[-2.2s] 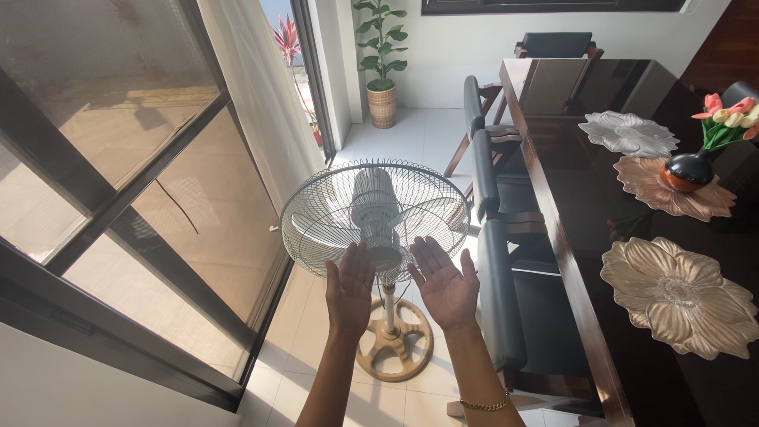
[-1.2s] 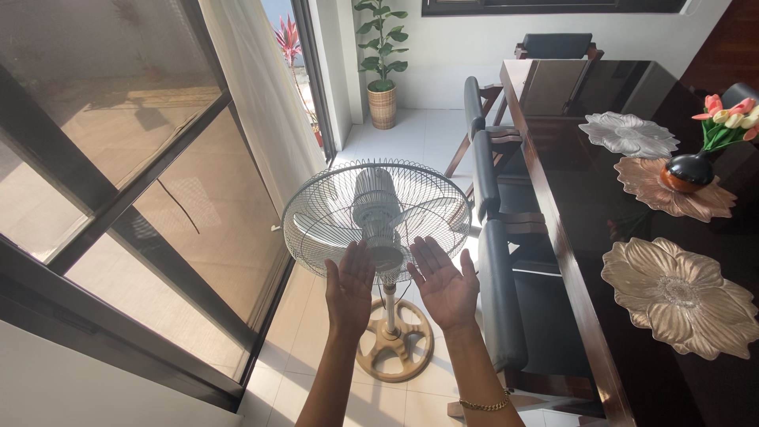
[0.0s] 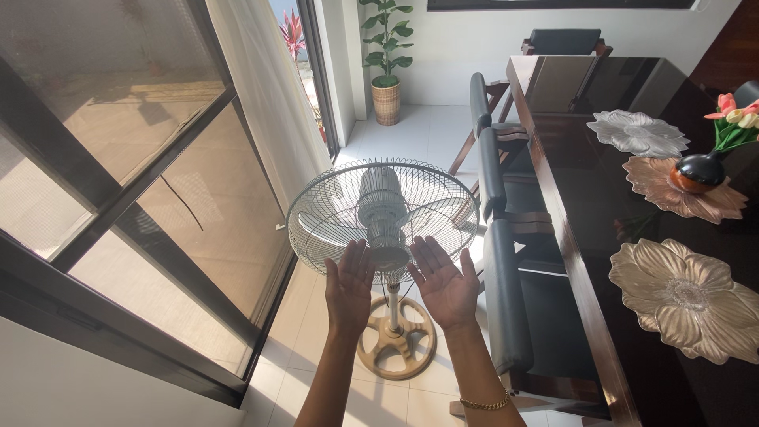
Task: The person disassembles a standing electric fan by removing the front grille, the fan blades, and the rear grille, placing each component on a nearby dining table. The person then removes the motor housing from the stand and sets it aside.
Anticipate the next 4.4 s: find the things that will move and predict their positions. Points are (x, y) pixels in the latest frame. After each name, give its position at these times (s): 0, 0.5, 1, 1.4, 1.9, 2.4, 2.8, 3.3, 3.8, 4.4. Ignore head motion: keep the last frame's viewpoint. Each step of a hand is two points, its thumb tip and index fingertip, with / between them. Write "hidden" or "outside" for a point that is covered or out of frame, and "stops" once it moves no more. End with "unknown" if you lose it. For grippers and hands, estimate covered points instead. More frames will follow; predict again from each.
left hand: (325, 262)/(354, 242) (331, 261)/(345, 245) (305, 259)/(312, 254) (294, 236)/(299, 232) (347, 200)/(347, 192) (464, 203)/(464, 188) (470, 229)/(471, 177) (472, 223)/(468, 179) (474, 220)/(467, 180) (474, 203)/(475, 176)
right hand: (467, 249)/(429, 238) (461, 246)/(431, 236) (470, 237)/(458, 232) (464, 220)/(457, 217) (478, 208)/(478, 204) (482, 200)/(483, 195) (478, 193)/(479, 191) (481, 190)/(477, 198) (488, 192)/(479, 201) (484, 190)/(482, 191)

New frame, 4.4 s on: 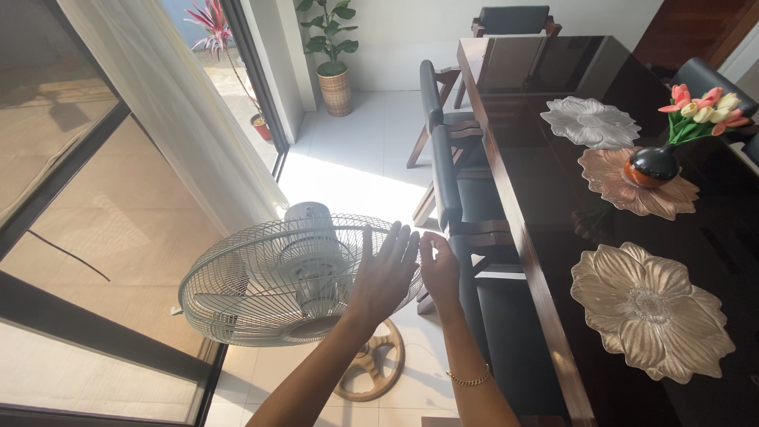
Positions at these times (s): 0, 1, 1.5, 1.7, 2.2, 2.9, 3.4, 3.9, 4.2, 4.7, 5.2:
white wire front fan grille: (302, 292) (314, 287) (326, 279) (323, 278) (319, 272) (319, 276) (319, 283) (311, 288) (302, 286) stops
left hand: (413, 264)/(412, 231) (172, 300)/(152, 283) (176, 294)/(196, 296) (177, 293)/(191, 288) (174, 288)/(182, 283) (177, 302)/(198, 290) (205, 333)/(225, 317) (330, 342)/(334, 335) (363, 326)/(372, 330) (284, 340)/(325, 331) (285, 337)/(324, 327)
right hand: (426, 238)/(425, 234) (259, 277)/(259, 257) (213, 290)/(209, 272) (215, 287)/(211, 269) (216, 281)/(208, 266) (265, 276)/(260, 264) (410, 273)/(418, 257) (432, 281)/(427, 273) (415, 288)/(412, 284) (398, 296)/(390, 294) (395, 293)/(388, 289)

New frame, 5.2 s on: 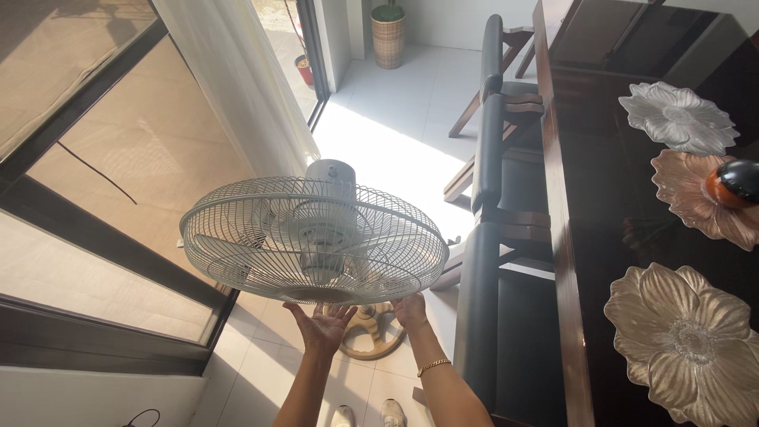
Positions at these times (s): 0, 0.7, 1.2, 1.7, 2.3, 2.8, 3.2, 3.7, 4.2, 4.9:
white wire front fan grille: (314, 251) (310, 252) (308, 253) (328, 249) (331, 253) (315, 249) (308, 250) (310, 256) (312, 282) (346, 331)
left hand: (281, 303)/(324, 298) (281, 304)/(319, 301) (240, 305)/(270, 296) (270, 266)/(292, 268) (278, 259)/(295, 256) (167, 254)/(202, 243) (173, 245)/(190, 238) (162, 247)/(178, 239) (153, 279)/(169, 271) (157, 332)/(177, 318)
right hand: (403, 278)/(397, 273) (444, 241)/(443, 231) (442, 235)/(437, 230) (446, 229)/(440, 227) (447, 232)/(441, 228) (443, 234)/(437, 229) (442, 232)/(438, 226) (453, 233)/(447, 227) (463, 246)/(454, 240) (529, 301)/(516, 290)

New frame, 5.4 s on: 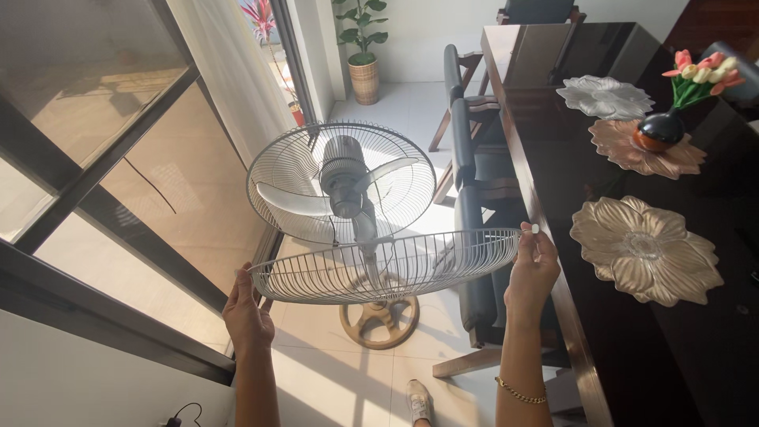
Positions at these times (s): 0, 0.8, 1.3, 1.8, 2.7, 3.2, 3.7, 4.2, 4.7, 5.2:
white wire front fan grille: (387, 270) (470, 304) (532, 289) (608, 260) (651, 261) (647, 271) (644, 273) (650, 280) stops
left hand: (238, 273)/(250, 265) (345, 283)/(349, 268) (432, 273)/(435, 254) (527, 249)/(515, 222) (599, 269)/(590, 266) (600, 272)/(591, 256) (600, 274)/(584, 254) (592, 261)/(569, 243) (554, 227)/(538, 208) (420, 253)/(404, 230)
right hand: (528, 232)/(524, 225) (655, 328)/(651, 321) (737, 346)/(750, 334) outside outside outside outside outside (690, 229)/(699, 210) (480, 248)/(481, 224)

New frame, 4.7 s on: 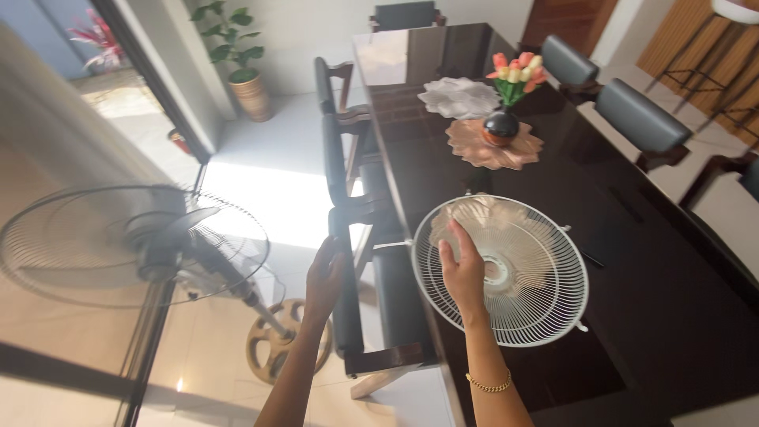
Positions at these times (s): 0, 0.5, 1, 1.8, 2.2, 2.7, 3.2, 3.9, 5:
left hand: (340, 256)/(329, 237) (146, 335)/(131, 309) (45, 384)/(26, 357) (88, 284)/(80, 266) (120, 266)/(113, 247) (131, 260)/(132, 237) (128, 264)/(133, 242) (122, 265)/(125, 238) (130, 264)/(131, 238)
right hand: (443, 243)/(452, 221) (208, 317)/(214, 286) (105, 363)/(114, 334) (148, 285)/(163, 273) (150, 275)/(161, 269) (145, 273)/(166, 275) (134, 275)/(149, 286) (140, 268)/(162, 272) (145, 273)/(160, 275)

